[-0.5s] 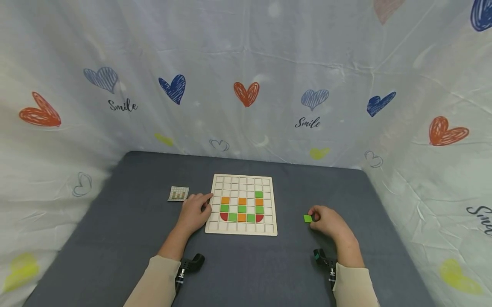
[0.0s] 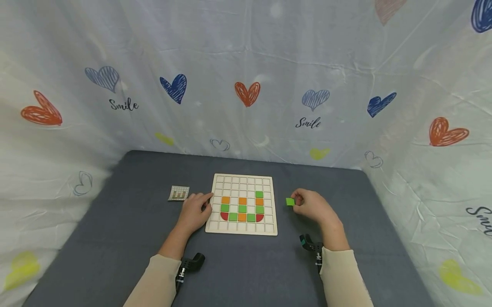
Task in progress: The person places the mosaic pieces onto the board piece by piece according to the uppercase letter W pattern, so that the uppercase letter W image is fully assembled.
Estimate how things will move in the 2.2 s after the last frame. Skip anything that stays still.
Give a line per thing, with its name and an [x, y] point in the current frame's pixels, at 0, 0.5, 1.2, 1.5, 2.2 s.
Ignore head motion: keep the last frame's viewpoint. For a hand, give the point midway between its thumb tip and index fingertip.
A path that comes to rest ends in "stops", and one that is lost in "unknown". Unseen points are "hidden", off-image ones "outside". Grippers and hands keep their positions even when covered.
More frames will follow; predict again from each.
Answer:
green square mosaic tile: [290, 201] [255, 192] [228, 192] stops
right hand: [292, 204] [256, 194] [229, 192] [226, 192] [236, 187]

